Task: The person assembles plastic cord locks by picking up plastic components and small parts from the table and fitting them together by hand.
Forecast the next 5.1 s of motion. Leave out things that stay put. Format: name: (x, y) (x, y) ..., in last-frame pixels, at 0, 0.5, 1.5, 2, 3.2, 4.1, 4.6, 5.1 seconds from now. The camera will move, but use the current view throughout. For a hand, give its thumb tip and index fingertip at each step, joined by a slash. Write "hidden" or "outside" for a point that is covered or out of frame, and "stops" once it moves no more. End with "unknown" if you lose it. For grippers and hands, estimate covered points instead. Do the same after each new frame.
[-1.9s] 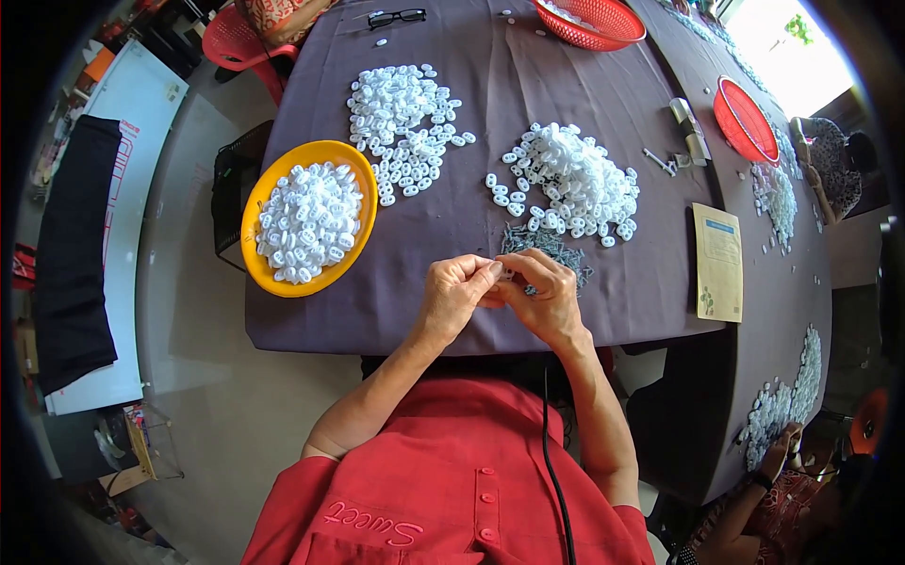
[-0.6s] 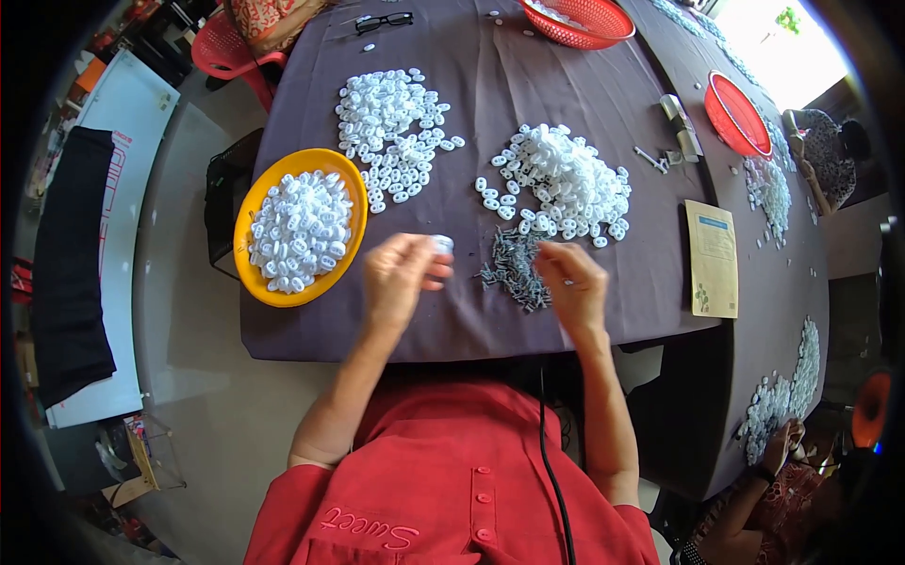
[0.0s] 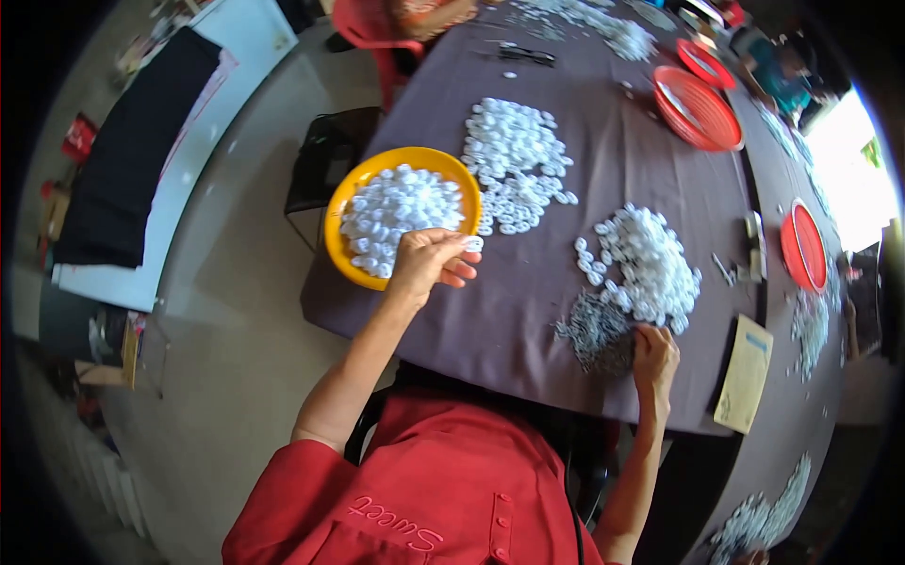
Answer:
left hand: (465, 237)/(471, 242) (422, 222)/(428, 230) (604, 334)/(606, 335) (612, 342)/(610, 344) (607, 322)/(607, 334) (606, 319)/(602, 335) (606, 317)/(603, 331) (605, 314)/(600, 324)
right hand: (643, 333)/(642, 328) (641, 337)/(643, 335) (609, 346)/(609, 339) (615, 346)/(616, 341) (613, 337)/(616, 335) stops

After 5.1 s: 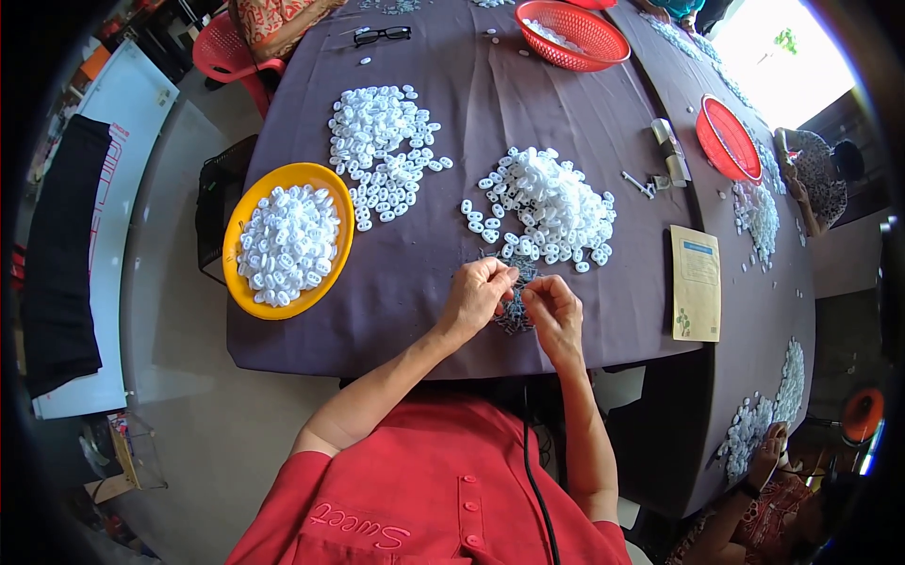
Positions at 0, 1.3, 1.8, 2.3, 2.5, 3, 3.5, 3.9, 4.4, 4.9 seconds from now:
white oval cord lock half: hidden hidden (509, 287) (503, 295) (499, 300) (495, 304) (490, 302) (487, 300) (465, 299) (459, 297)
left hand: (517, 272)/(515, 283) (493, 231)/(486, 226) (509, 283)/(512, 280) (499, 294)/(502, 290) (497, 294)/(500, 291) (494, 296)/(497, 294) (490, 294)/(494, 292) (485, 294)/(489, 287) (460, 293)/(462, 290) (456, 290)/(458, 287)
right hand: (528, 291)/(529, 292) (565, 286)/(569, 288) (536, 291)/(537, 288) (519, 297)/(518, 295) (518, 297)/(516, 296) (510, 302)/(508, 301) (501, 301)/(498, 303) (499, 300)/(495, 295) (481, 243)/(488, 238) (492, 244)/(493, 237)

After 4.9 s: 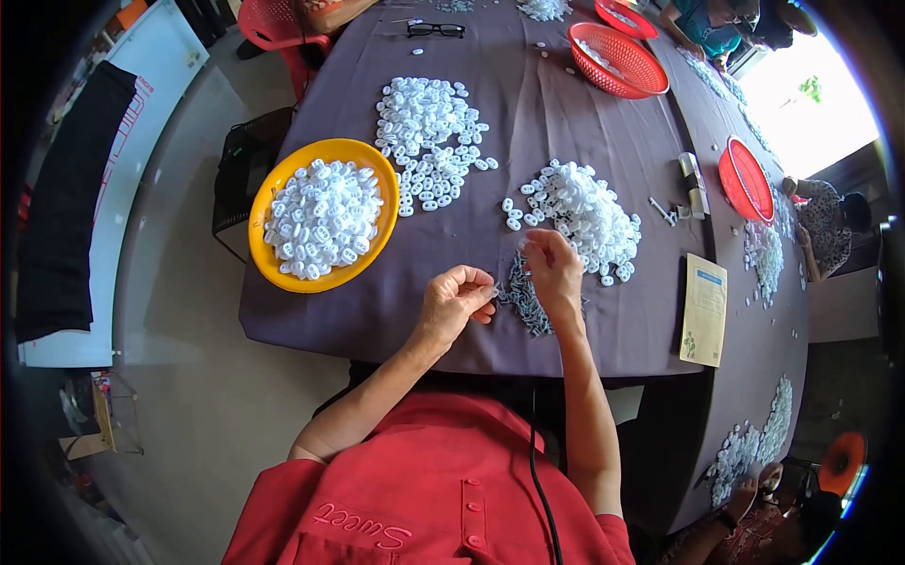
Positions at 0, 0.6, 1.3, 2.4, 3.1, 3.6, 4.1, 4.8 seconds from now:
white oval cord lock half: (493, 292) (522, 298) (524, 304) hidden hidden hidden hidden hidden
white oval cord lock half: (525, 243) (530, 290) (539, 291) (524, 286) (525, 291) stops
left hand: (492, 285)/(493, 283) (519, 290)/(520, 285) (521, 294)/(522, 291) (520, 288)/(518, 278) (520, 283)/(520, 277) (520, 282)/(519, 280) stops
right hand: (528, 246)/(530, 239) (534, 297)/(531, 282) (543, 293)/(534, 279) (529, 294)/(527, 284) (520, 302)/(525, 278) (511, 301)/(523, 281) (509, 302)/(522, 282) (516, 300)/(523, 282)

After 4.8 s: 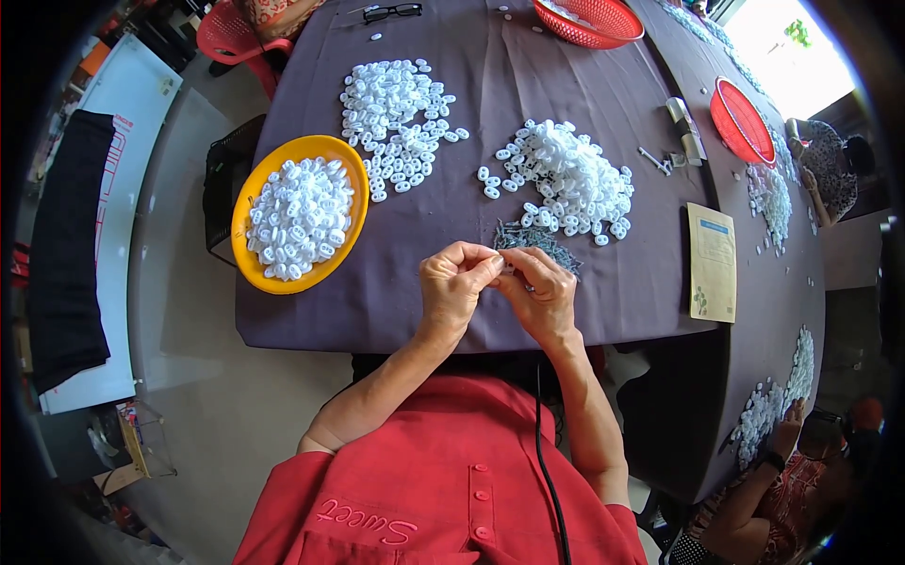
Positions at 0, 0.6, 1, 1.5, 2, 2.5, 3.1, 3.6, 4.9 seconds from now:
left hand: (495, 257)/(497, 256) (486, 257)/(486, 257) (486, 258)/(487, 257) (493, 261)/(492, 262) (490, 256)/(492, 255) (483, 251)/(485, 251) (339, 210)/(338, 205) (444, 199)/(440, 194) (519, 160)/(526, 155)
right hand: (500, 272)/(505, 253) (489, 274)/(495, 253) (489, 274)/(495, 251) (497, 276)/(501, 258) (493, 274)/(501, 252) (494, 276)/(497, 253) (527, 272)/(525, 261) (585, 261)/(585, 253) (583, 259)/(584, 253)

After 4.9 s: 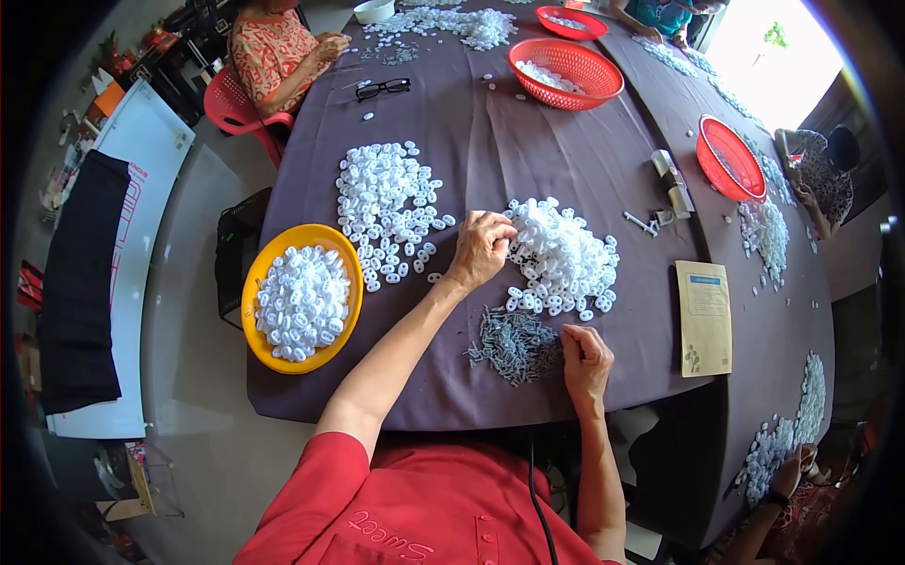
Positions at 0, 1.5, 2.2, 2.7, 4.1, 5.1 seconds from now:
handful of white plastic pieces: (509, 234) (470, 297) stops
white oval cord lock half: hidden hidden hidden hidden (471, 347) (477, 367)
white oval cord lock half: hidden hidden (433, 312) (432, 333) stops
small gray metal spring: hidden hidden hidden (568, 348) hidden (480, 364)
left hand: (506, 240)/(512, 235) (450, 262)/(461, 255) (443, 327)/(449, 310) (440, 356)/(444, 343) (459, 339)/(459, 340) (474, 364)/(474, 357)

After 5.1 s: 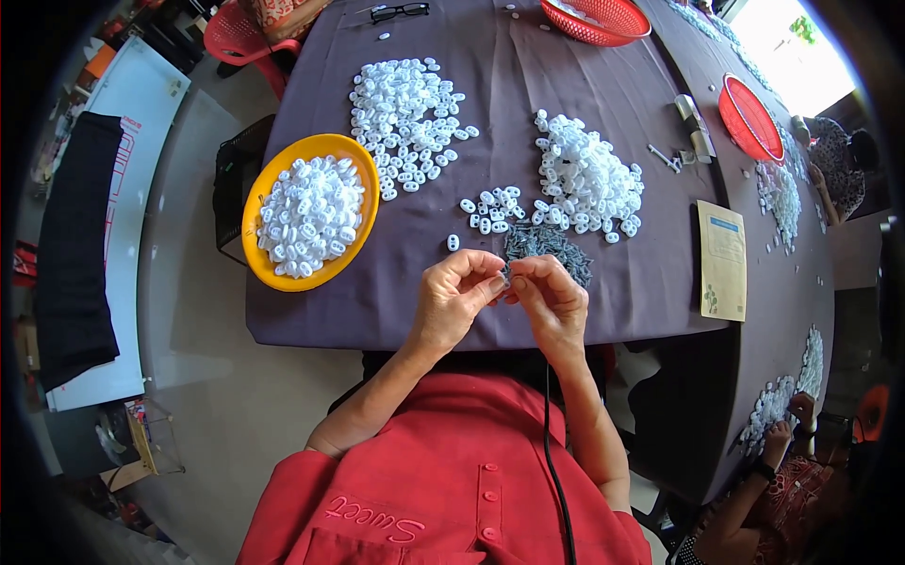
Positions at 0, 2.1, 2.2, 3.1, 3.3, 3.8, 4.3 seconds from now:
white oval cord lock half: (503, 278) (438, 268) (437, 268) (472, 268) (474, 265) hidden hidden
white oval cord lock half: (452, 243) (451, 242) (450, 243) (480, 256) (478, 252) (483, 248) (495, 253)
small gray metal spring: (508, 274) (442, 259) (443, 258) hidden hidden hidden hidden
left hand: (500, 275)/(501, 267) (432, 263)/(431, 256) (432, 263)/(431, 256) (466, 261)/(468, 255) (468, 259)/(467, 252) (472, 250)/(469, 240) (490, 250)/(489, 242)
right hand: (519, 278)/(514, 270) (454, 244)/(463, 237) (454, 244)/(463, 237) (486, 258)/(482, 245) (486, 256)/(483, 244) (487, 264)/(488, 242) (498, 265)/(497, 240)

